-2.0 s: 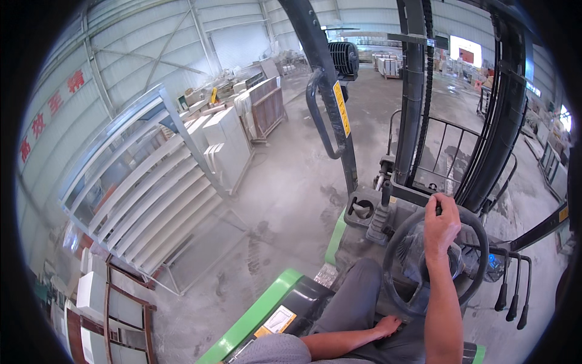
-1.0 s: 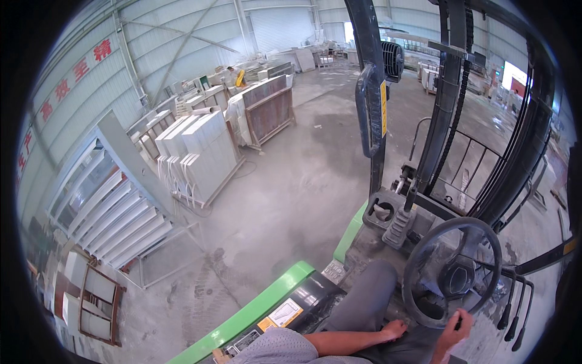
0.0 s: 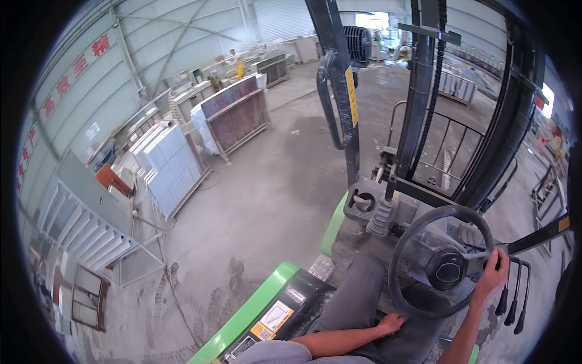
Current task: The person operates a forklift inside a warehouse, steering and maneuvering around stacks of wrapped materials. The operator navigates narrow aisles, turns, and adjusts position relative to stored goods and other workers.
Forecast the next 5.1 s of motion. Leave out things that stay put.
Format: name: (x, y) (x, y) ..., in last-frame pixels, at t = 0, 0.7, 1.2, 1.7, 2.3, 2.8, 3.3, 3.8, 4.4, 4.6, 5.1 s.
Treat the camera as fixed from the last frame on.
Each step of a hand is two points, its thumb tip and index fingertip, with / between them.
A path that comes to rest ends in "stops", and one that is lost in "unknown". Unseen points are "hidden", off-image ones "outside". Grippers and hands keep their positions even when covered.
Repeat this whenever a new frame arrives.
black steering wheel with knob: (442, 262) (461, 227) (476, 213) (487, 200) (503, 175) (518, 176) (524, 180) (541, 184) (552, 192) (555, 195) (561, 211)
left hand: (404, 317)/(402, 322) (428, 293)/(425, 296) (440, 283)/(438, 286) (458, 260)/(455, 264) (473, 240)/(469, 246) (494, 233)/(492, 238) (509, 224)/(508, 230) (525, 227)/(524, 233) (533, 232)/(532, 235) (535, 233)/(534, 237) (537, 246)/(537, 250)
right hand: (495, 252)/(496, 249) (448, 264)/(450, 260) (446, 228)/(448, 226) (511, 206)/(510, 206) (495, 148)/(496, 148) (512, 192)/(513, 191) (537, 173)/(536, 173) (549, 176)/(549, 176) (556, 203)/(557, 202) (557, 211)/(558, 210) (560, 229)/(561, 228)

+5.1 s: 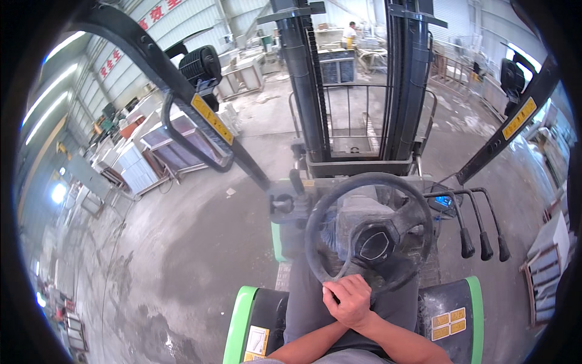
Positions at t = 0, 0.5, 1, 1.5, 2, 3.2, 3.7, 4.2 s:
black steering wheel with knob: (369, 235) (377, 248) (390, 259) (399, 271) (402, 285) (422, 295) (433, 299) (439, 303)
left hand: (365, 296)/(367, 302) (374, 305)/(375, 311) (382, 306)/(384, 312) (383, 311)/(387, 314) (343, 305)/(352, 301) (364, 302)/(362, 306) (375, 305)/(373, 308) (383, 312)/(379, 313)
right hand: (326, 287)/(328, 286) (345, 312)/(346, 310) (396, 315)/(398, 314) (425, 312)/(427, 311) (446, 307)/(447, 305) (396, 357)/(398, 357) (475, 313)/(475, 311) (459, 305)/(459, 302)

